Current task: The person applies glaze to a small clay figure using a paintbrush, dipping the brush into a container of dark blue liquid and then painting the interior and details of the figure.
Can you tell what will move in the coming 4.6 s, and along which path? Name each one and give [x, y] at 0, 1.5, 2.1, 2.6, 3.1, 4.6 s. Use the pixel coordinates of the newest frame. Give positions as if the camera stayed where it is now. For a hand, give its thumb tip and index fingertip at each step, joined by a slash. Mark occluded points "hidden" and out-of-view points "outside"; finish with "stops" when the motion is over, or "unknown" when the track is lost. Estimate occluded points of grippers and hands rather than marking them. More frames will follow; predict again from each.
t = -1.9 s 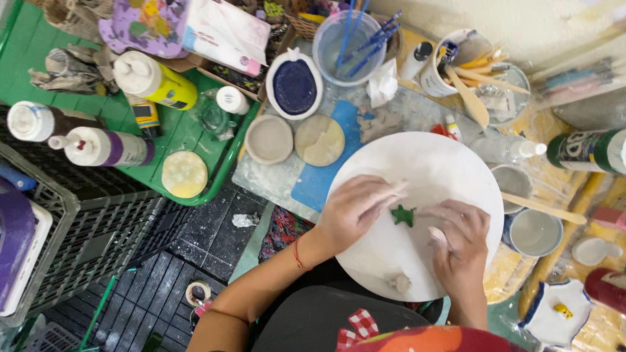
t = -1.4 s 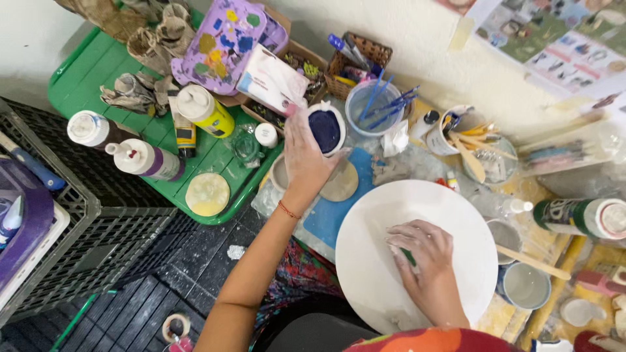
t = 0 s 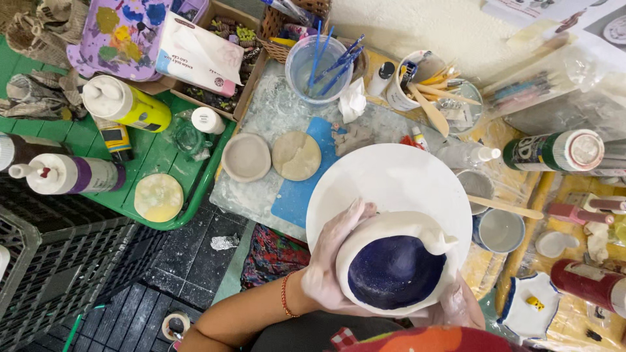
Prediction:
white clay dish with dark blue interior: [395, 266] [521, 205] [538, 239] [445, 313] [445, 297] [418, 251]
left hand: [411, 318]/[374, 219] [390, 257]/[376, 193] [370, 241]/[350, 251] [340, 227]/[336, 215] [399, 340]/[422, 265] [405, 302]/[380, 207]
right hand: [453, 276]/[430, 243] [539, 195]/[547, 200] [514, 205]/[509, 210] [408, 268]/[405, 263] [393, 270]/[385, 260] [393, 259]/[382, 236]

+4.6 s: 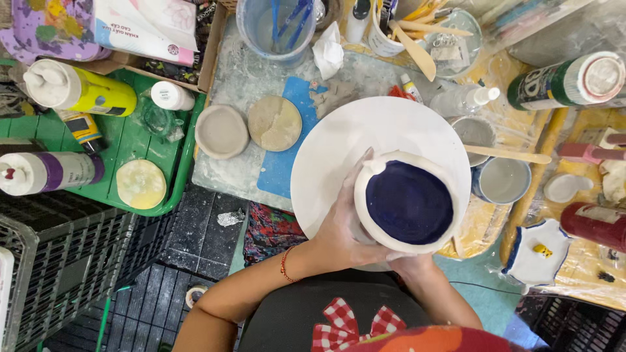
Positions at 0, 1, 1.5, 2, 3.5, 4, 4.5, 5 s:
white clay dish with dark blue interior: [406, 203] [314, 210] [338, 188] [340, 181] [341, 168] [341, 167] [341, 167] [345, 163]
blue-handled paintbrush: hidden hidden hidden outside [286, 0] [283, 3] [286, 1] [278, 0]
left hand: [398, 258]/[365, 157] [343, 212]/[339, 178] [371, 206]/[364, 177] [361, 194]/[352, 168] [365, 177]/[358, 150] [366, 177]/[359, 151] [366, 177]/[359, 152] [364, 176]/[353, 146]
right hand: [390, 212]/[378, 189] [548, 209]/[538, 207] [380, 77]/[406, 28] outside outside outside outside outside

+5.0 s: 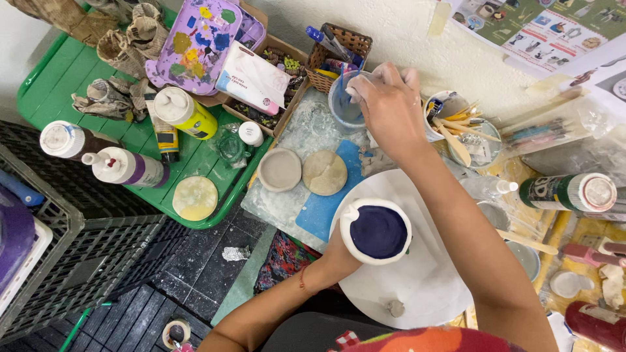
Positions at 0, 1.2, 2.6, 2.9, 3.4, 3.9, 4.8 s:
white clay dish with dark blue interior: [377, 232] [308, 218] [298, 218] stops
blue-handled paintbrush: [353, 106] [358, 109] [429, 108] [453, 120] [508, 192] [483, 255] [474, 304]
crumpled white tissue: [372, 139] [372, 139] [372, 139] [372, 139] [393, 121] [423, 209] [407, 238]
left hand: [386, 246]/[381, 218] [306, 225]/[283, 189] [289, 232]/[260, 196] [372, 167]/[367, 151] [385, 137]/[384, 128] [392, 233]/[410, 211] [385, 241]/[384, 232]
right hand: [354, 96]/[351, 88] [366, 85]/[361, 84] [482, 120]/[478, 125] [512, 133]/[506, 136] [566, 229]/[556, 227] [564, 303]/[552, 294] outside/[522, 325]

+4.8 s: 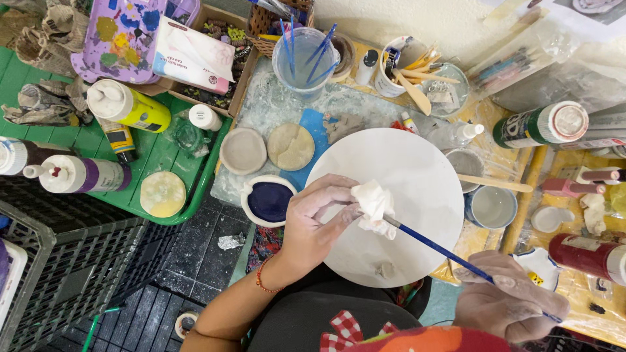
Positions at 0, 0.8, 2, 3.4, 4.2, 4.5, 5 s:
blue-handled paintbrush: [460, 261] [455, 247] [448, 246] [457, 261] [448, 249] [447, 269] [451, 268]
crumpled white tissue: [375, 207] [375, 231] [367, 228] [387, 250] [372, 260] [351, 253] [352, 238]
left hand: [360, 212]/[358, 203] [357, 236]/[355, 221] [349, 235]/[350, 222] [350, 239]/[352, 234] [355, 259]/[360, 239] [359, 258]/[354, 233] [361, 244]/[355, 224]
right hand: [533, 306]/[509, 275] [546, 264]/[508, 262] [517, 245]/[501, 251] [545, 282]/[512, 256] [530, 254]/[496, 248] [543, 303]/[520, 277] [536, 302]/[566, 284]

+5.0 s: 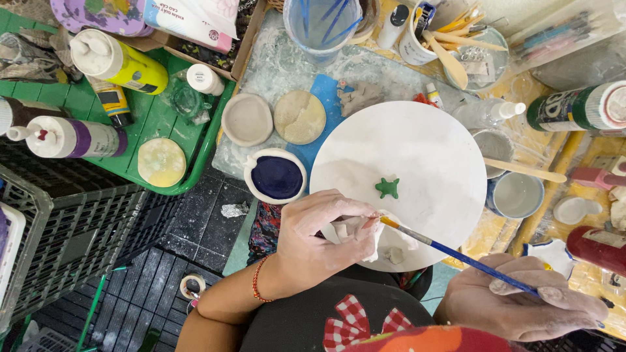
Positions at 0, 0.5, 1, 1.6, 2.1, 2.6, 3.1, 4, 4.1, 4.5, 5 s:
blue-handled paintbrush: [469, 261] [474, 261] [466, 275] [469, 278] [475, 281] [471, 288] [474, 289] [465, 286] [467, 285] [471, 284] [473, 283]
crumpled white tissue: [370, 235] [383, 245] [382, 240] [385, 248] [389, 250] [388, 249] [394, 250] [388, 242] [388, 241] [388, 243] [393, 241]
left hand: [375, 234]/[370, 212] [370, 232]/[378, 217] [374, 242]/[375, 219] [372, 252]/[377, 226] [373, 250]/[380, 228] [375, 250]/[381, 230] [376, 250]/[385, 229] [379, 251]/[381, 228] [378, 251]/[380, 226] [379, 260]/[383, 229] [380, 256]/[384, 227]
right hand: [564, 308]/[602, 291] [571, 307]/[595, 281] [573, 325]/[538, 300] [582, 324]/[542, 296] [582, 320]/[527, 303] [574, 338]/[538, 306] [576, 347]/[541, 311] [577, 331]/[532, 305] [574, 331]/[531, 304] [583, 331]/[534, 308] [579, 336]/[545, 308]

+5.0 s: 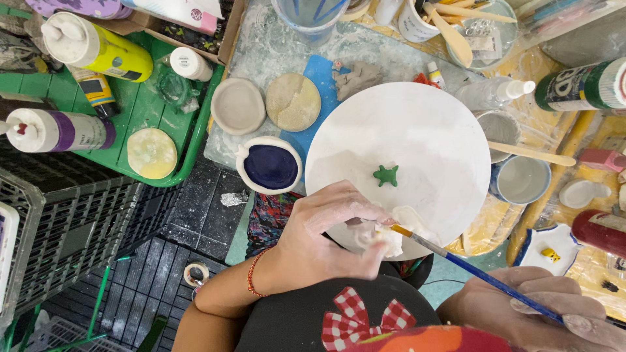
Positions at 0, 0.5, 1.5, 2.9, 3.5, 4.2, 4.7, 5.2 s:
blue-handled paintbrush: [479, 273] [479, 274] [498, 279] [485, 280] [493, 279] [506, 273] [516, 263] [502, 245]
crumpled white tissue: [393, 233] [395, 228] [402, 231] [402, 222] [400, 220] [410, 223] [415, 234] [411, 226]
left hand: [380, 249]/[384, 219] [380, 237]/[383, 217] [384, 246]/[390, 218] [388, 237]/[387, 216] [383, 229]/[383, 214] [383, 241]/[385, 215] [381, 231]/[397, 204] [386, 230]/[394, 199]
right hand: [591, 330]/[555, 298] [588, 326]/[548, 295] [617, 321]/[560, 299] [573, 333]/[535, 304] [598, 327]/[554, 298] [604, 312]/[551, 286] [582, 286]/[596, 252] [599, 283]/[581, 263]

